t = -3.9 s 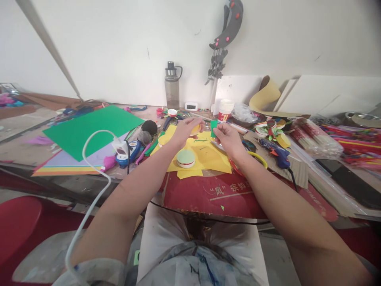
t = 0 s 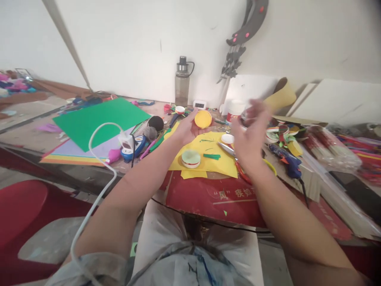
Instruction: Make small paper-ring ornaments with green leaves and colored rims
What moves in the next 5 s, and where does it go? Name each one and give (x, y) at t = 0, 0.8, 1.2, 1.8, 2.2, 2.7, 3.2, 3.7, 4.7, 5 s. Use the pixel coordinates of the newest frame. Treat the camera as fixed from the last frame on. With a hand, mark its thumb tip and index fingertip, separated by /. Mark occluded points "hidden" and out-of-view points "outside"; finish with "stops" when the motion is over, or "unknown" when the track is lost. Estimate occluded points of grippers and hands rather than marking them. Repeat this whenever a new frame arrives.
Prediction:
yellow-topped red paper ring: (203, 120) (213, 121) (212, 119) (215, 125) (216, 124) (217, 129) (213, 122) (213, 123) (213, 128) (213, 129)
white paper cup base: (227, 140) (227, 140) (227, 140) (227, 140) (227, 140) (229, 136) (223, 121) (222, 123) (222, 129) (221, 130)
left hand: (197, 105)/(210, 111) (208, 109)/(219, 116) (211, 114)/(216, 107) (216, 137)/(221, 118) (214, 125)/(218, 114) (216, 132)/(220, 119) (215, 128)/(217, 113) (216, 131)/(219, 115) (215, 138)/(220, 122) (220, 132)/(218, 128)
right hand: (228, 122)/(236, 101) (212, 129)/(216, 115) (223, 125)/(224, 113) (221, 125)/(221, 123) (237, 118)/(233, 121) (225, 139)/(228, 132) (216, 127)/(217, 114) (214, 129)/(217, 114) (211, 132)/(217, 125) (217, 126)/(214, 125)

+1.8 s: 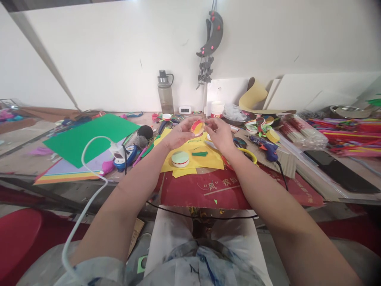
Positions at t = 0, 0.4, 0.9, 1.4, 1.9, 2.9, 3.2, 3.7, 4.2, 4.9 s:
white paper cup base: (209, 137) (209, 137) (213, 135) (200, 122) (199, 124) (200, 129) stops
left hand: (198, 136)/(200, 120) (195, 127)/(198, 117) (198, 133)/(201, 121) (197, 129)/(198, 116) (198, 131)/(199, 117) (199, 138)/(202, 124) (202, 132)/(202, 129) (196, 122)/(199, 129) (196, 123)/(200, 125) (196, 125)/(200, 127)
right hand: (204, 126)/(204, 124) (215, 118)/(213, 121) (211, 139)/(213, 132) (198, 128)/(198, 117) (197, 130)/(197, 117) (194, 133)/(200, 127) (197, 128)/(198, 127) (200, 126)/(197, 124) (196, 130)/(196, 122) (197, 129)/(197, 123)

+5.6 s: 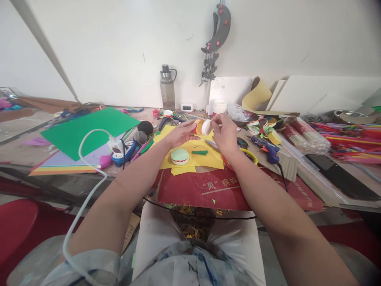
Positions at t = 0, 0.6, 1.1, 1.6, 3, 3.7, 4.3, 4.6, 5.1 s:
yellow-topped red paper ring: (199, 127) (192, 123) (198, 121) (198, 124) (199, 124) (197, 129) (197, 132) stops
white paper cup base: (206, 127) (218, 137) hidden hidden hidden hidden hidden hidden hidden
left hand: (199, 124)/(201, 123) (188, 116)/(198, 115) (195, 116)/(200, 110) (197, 120)/(202, 116) (198, 121)/(202, 115) (195, 114)/(202, 127) (198, 118)/(202, 132) (196, 116)/(202, 132) (199, 119)/(204, 131)
right hand: (214, 124)/(213, 124) (226, 136)/(222, 135) (204, 127)/(200, 122) (201, 128)/(199, 121) (205, 127)/(205, 123) (202, 131)/(195, 122) (204, 129)/(201, 127) stops

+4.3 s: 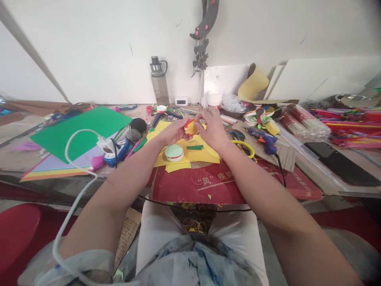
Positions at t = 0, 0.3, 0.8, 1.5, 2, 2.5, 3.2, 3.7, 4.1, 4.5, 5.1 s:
yellow-topped red paper ring: (190, 127) (190, 126) (192, 128) (186, 119) (183, 113) (180, 107) (179, 103) (177, 107) stops
red-handled scissors: (217, 146) (217, 146) (217, 146) (217, 146) (219, 145) (217, 120) (204, 120) (200, 124) stops
left hand: (190, 112)/(196, 127) (188, 110)/(196, 126) (191, 113)/(197, 125) (188, 115)/(188, 114) (185, 116)/(186, 103) (175, 105)/(183, 97) (180, 109)/(178, 92) (190, 119)/(171, 99) (193, 122)/(171, 101) (192, 123)/(170, 101) (188, 119)/(171, 95)
right hand: (197, 123)/(195, 122) (197, 123)/(197, 124) (197, 124)/(196, 121) (220, 140)/(221, 136) (229, 152)/(225, 142) (215, 129)/(211, 106) (208, 128)/(205, 117) (205, 132)/(202, 121) (203, 132)/(201, 122) (204, 132)/(200, 124) (204, 131)/(202, 121)

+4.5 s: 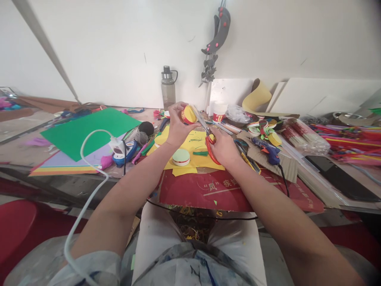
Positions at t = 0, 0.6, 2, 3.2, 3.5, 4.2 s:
left hand: (201, 129)/(181, 108) (198, 126)/(182, 102) (195, 121)/(191, 106) (188, 109)/(191, 113) (186, 106)/(191, 111) (184, 105)/(193, 112)

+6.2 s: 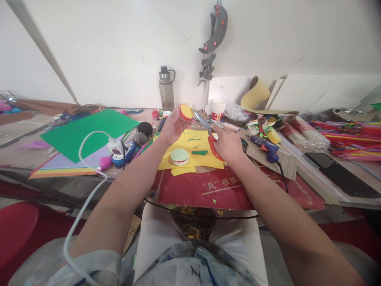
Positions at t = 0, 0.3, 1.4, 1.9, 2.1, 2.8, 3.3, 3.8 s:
left hand: (178, 102)/(188, 106) (182, 104)/(191, 111) (183, 105)/(192, 113) (177, 100)/(193, 110) (182, 104)/(189, 109) (183, 104)/(191, 116) (181, 103)/(191, 114) (175, 99)/(191, 105)

